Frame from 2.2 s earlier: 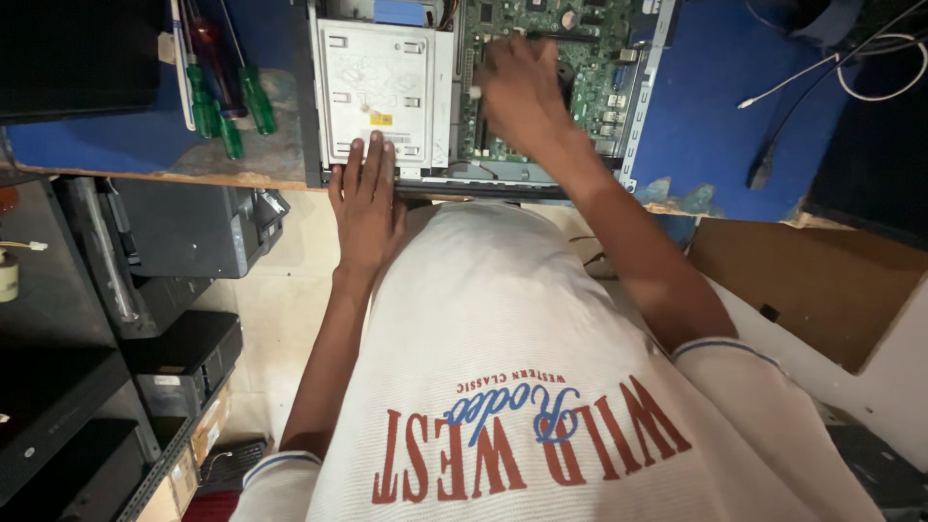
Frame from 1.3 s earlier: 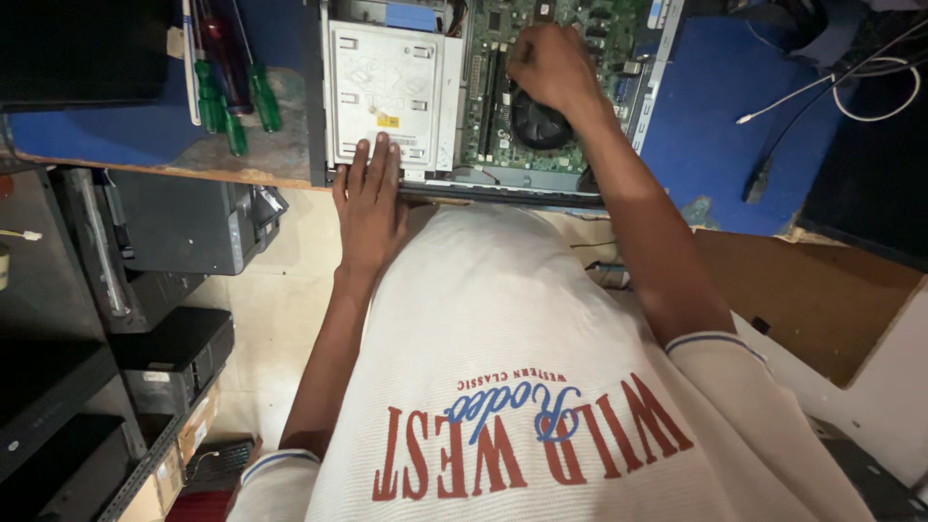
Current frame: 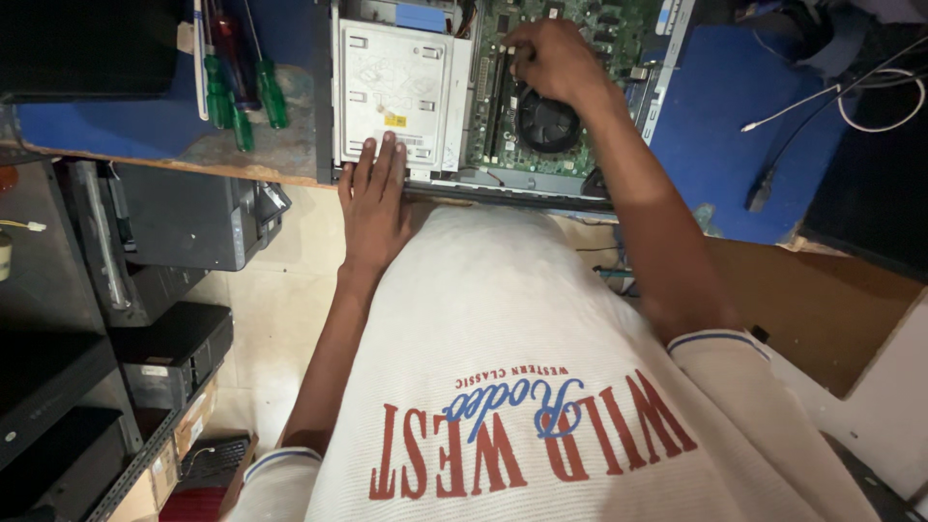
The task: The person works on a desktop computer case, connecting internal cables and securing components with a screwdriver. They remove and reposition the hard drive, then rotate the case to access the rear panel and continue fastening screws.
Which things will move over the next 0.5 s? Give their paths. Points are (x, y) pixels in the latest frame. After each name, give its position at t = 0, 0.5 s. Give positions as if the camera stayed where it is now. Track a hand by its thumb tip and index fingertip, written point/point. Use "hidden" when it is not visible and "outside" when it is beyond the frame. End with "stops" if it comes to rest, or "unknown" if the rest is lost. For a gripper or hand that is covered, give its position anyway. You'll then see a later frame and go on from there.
right hand: (514, 67)/(503, 39) (525, 55)/(529, 43)

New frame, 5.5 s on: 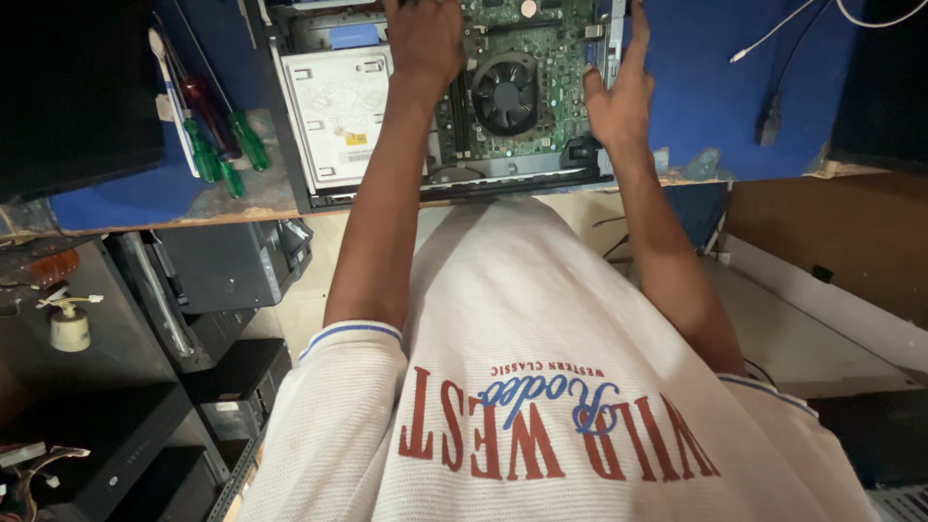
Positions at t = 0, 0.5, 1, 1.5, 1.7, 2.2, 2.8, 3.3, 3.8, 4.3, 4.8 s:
green RAM stick: hidden hidden (451, 90) (428, 92) (341, 38) (247, 115) (290, 55) hidden hidden hidden hidden
right hand: (591, 64)/outside (587, 54)/outside (592, 65)/outside (598, 68)/outside (602, 66)/outside (630, 82)/(691, 4) (676, 96)/(739, 20) (694, 106)/(760, 34) (695, 125)/(758, 62) (674, 124)/(735, 64) (665, 123)/(727, 67)

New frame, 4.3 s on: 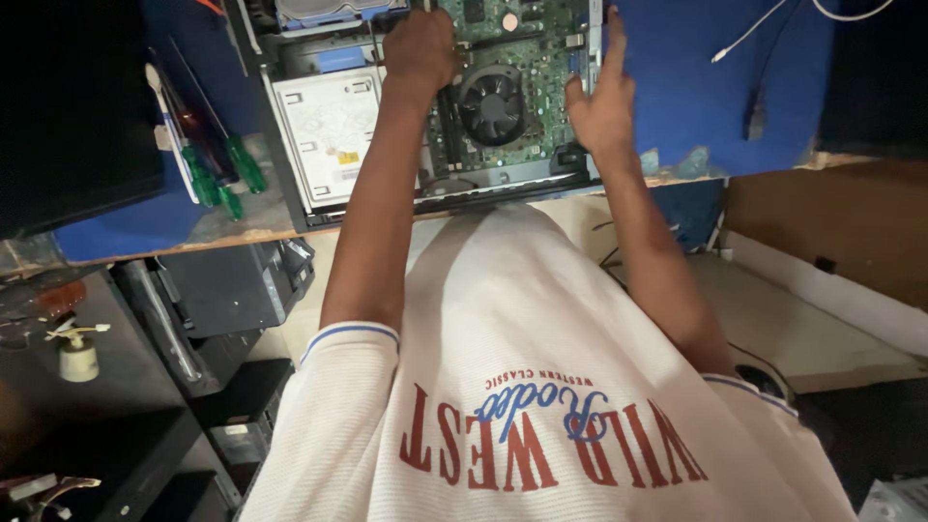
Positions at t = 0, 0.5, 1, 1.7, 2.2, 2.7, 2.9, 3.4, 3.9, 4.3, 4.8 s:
left hand: (454, 44)/(447, 24) (442, 52)/(441, 31) (442, 53)/(442, 28) (442, 45)/(443, 22) (444, 45)/(448, 18) (446, 36)/(449, 22) (453, 35)/(452, 27) (476, 44)/(466, 19) (476, 29)/(478, 17) (485, 24)/(486, 20) (496, 11)/(494, 8)
right hand: (574, 77)/(619, 4) (564, 76)/(611, 7) (565, 74)/(610, 5) (562, 60)/outside (568, 59)/outside (570, 54)/outside (570, 54)/outside (582, 62)/outside (600, 51)/outside (606, 39)/outside (614, 32)/outside

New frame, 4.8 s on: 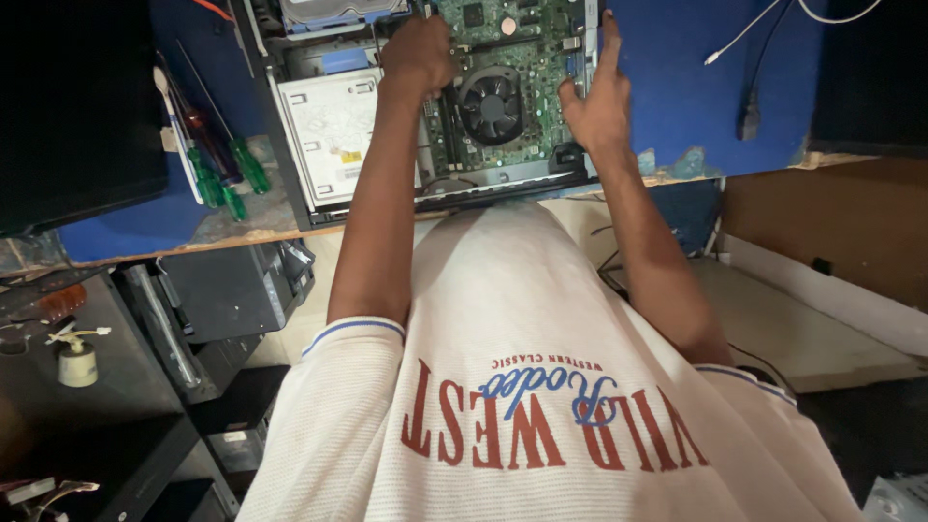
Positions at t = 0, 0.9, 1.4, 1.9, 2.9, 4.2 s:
green RAM stick with white label: (447, 123) (470, 110) (484, 102) (488, 166) (307, 131) hidden
left hand: (448, 63)/(447, 60) (494, 75)/(474, 62) (494, 143)/(481, 155) (445, 185)/(455, 201) (307, 148)/(317, 149) (455, 204)/(423, 189)
right hand: (566, 79)/(615, 6) (592, 70)/outside (612, 78)/(663, 4) (647, 100)/(704, 30) (682, 134)/(744, 62) (603, 285)/(610, 241)

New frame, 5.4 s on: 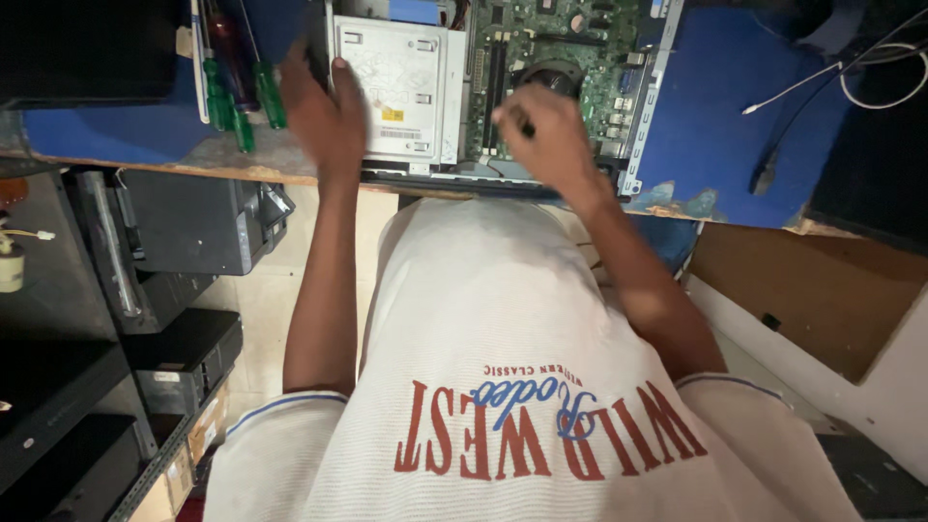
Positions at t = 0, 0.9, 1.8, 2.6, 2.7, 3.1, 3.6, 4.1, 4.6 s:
left hand: (338, 64)/(303, 39) (386, 108)/(355, 80) (391, 114)/(362, 86) (391, 129)/(360, 103) (395, 132)/(365, 106) (411, 147)/(381, 120) (387, 183)/(368, 163) (356, 237)/(333, 231) (347, 225)/(339, 225)
right hand: (500, 117)/(505, 116) (547, 111)/(546, 42) (554, 118)/(536, 48) (547, 132)/(533, 73) (547, 132)/(536, 85) (640, 86)/(643, 72) unknown

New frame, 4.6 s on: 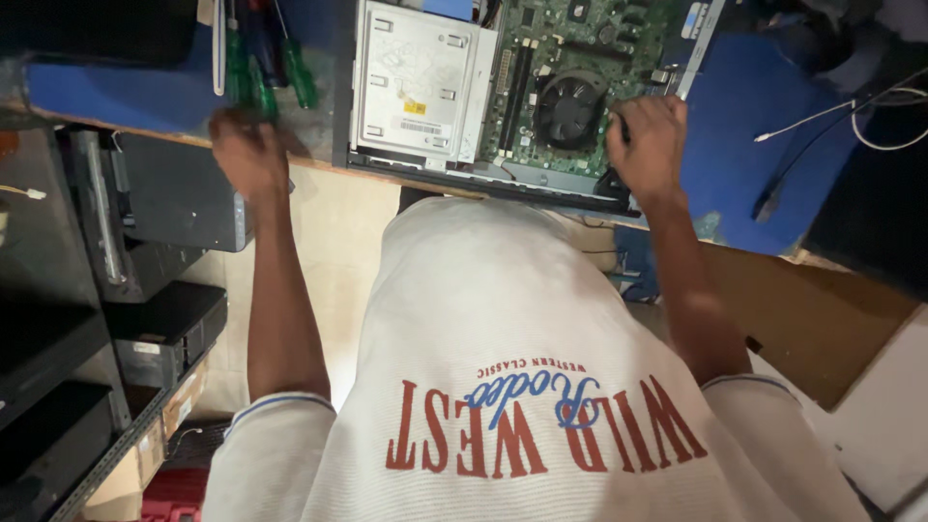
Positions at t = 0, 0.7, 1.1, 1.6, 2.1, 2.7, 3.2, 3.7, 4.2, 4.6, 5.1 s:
long green-handled screwdriver: (262, 88) (262, 88) (262, 85) (265, 128) (388, 169) (645, 145) (625, 150) (624, 148) (618, 147) (606, 155) (600, 170)
left hand: (261, 120)/(251, 118) (251, 121)/(248, 118) (271, 116)/(259, 115) (276, 165)/(267, 182) (392, 210)/(384, 211) (566, 192)/(560, 179) (524, 166)/(529, 144) (523, 163)/(528, 142) (521, 167)/(528, 140) (524, 190)/(532, 145) (521, 205)/(528, 160)
right hand: (613, 118)/(614, 111) (615, 122)/(617, 116) (617, 125)/(618, 119) (620, 133)/(623, 130) (588, 154)/(591, 147) (626, 200)/(623, 192) (630, 202)/(628, 209) (628, 199)/(627, 203) (623, 202)/(623, 202) (608, 205)/(614, 205) (600, 217)/(607, 215)

